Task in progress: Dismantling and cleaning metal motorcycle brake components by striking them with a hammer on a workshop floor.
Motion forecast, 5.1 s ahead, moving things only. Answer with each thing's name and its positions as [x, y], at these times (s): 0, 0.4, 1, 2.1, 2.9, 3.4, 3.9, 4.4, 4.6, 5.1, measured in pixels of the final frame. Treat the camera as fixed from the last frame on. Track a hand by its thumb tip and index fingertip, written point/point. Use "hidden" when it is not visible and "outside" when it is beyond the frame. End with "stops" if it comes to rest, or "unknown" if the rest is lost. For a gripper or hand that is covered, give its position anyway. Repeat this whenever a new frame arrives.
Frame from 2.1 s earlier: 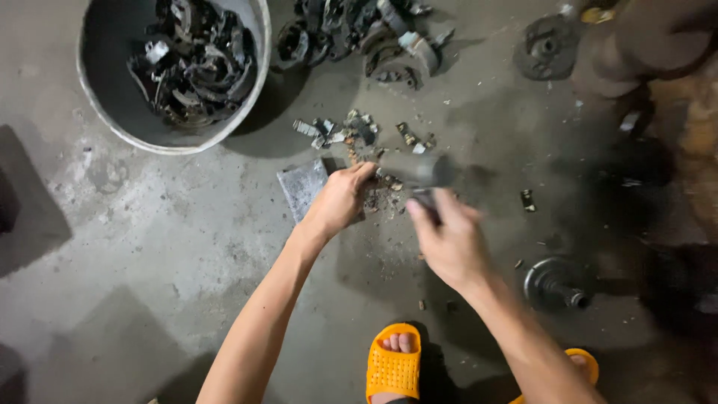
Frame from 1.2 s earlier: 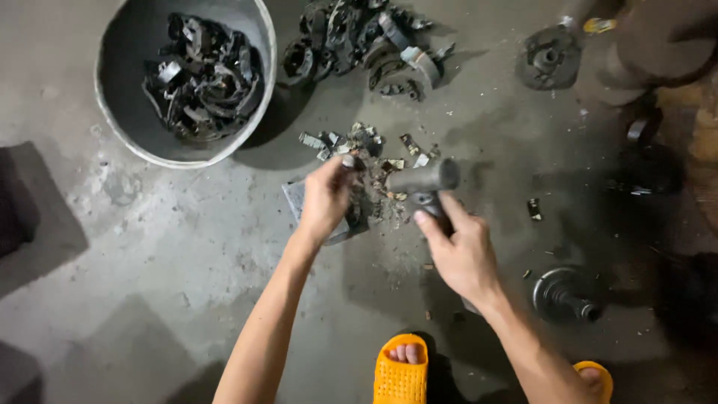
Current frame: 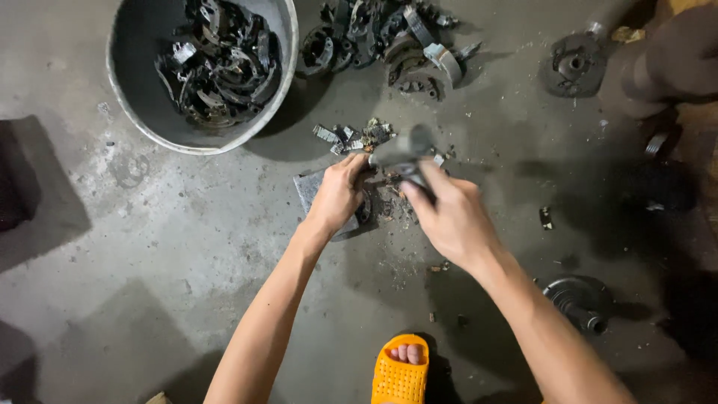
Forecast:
metal hammer: [408, 171] [395, 164] [503, 186] [498, 214] [508, 199] [496, 204] [462, 228] [462, 226] [471, 215] [439, 221]
dark curved brake shoe: [361, 175] [366, 184] [368, 234] [372, 239] [334, 234] [372, 188] [377, 197] [383, 198] [386, 194] [378, 206]
left hand: [371, 173]/[377, 163] [362, 193]/[371, 179] [369, 240]/[359, 230] [360, 238]/[369, 240] [345, 237]/[347, 231] [379, 198]/[377, 193] [372, 205]/[384, 197] [374, 204]/[387, 201] [374, 200]/[389, 198] [376, 214]/[381, 211]
right hand: [407, 185]/[407, 170] [400, 181]/[399, 155] [496, 205]/[513, 188] [389, 247]/[387, 229] [461, 182]/[472, 173] [483, 208]/[483, 212] [446, 234]/[450, 237] [448, 229]/[451, 237] [454, 214]/[457, 225] [421, 224]/[431, 217]

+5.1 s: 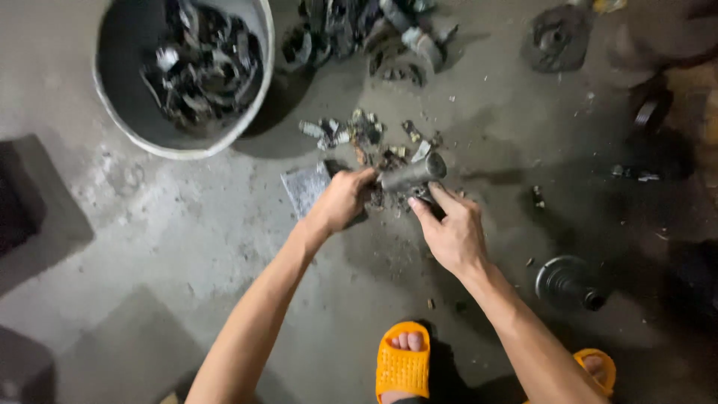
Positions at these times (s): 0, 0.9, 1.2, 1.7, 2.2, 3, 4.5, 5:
metal hammer: [420, 194] [437, 202] [417, 214] [423, 205] [440, 204] [429, 204] [386, 152] [373, 135]
dark curved brake shoe: [369, 185] [365, 191] [368, 190] [363, 184] [351, 168] [340, 155] [327, 149] [340, 159]
left hand: [368, 194]/[372, 190] [360, 195]/[365, 192] [364, 201]/[368, 195] [362, 199]/[364, 192] [342, 168]/[352, 160] [350, 160]/[349, 155] [338, 155]/[336, 152] [342, 161]/[350, 153]
right hand: [408, 200]/[419, 192] [430, 207]/[434, 207] [404, 219]/[411, 213] [412, 208]/[417, 204] [431, 213]/[437, 205] [424, 211]/[432, 197] [392, 169]/[390, 159] [378, 149]/[375, 140]

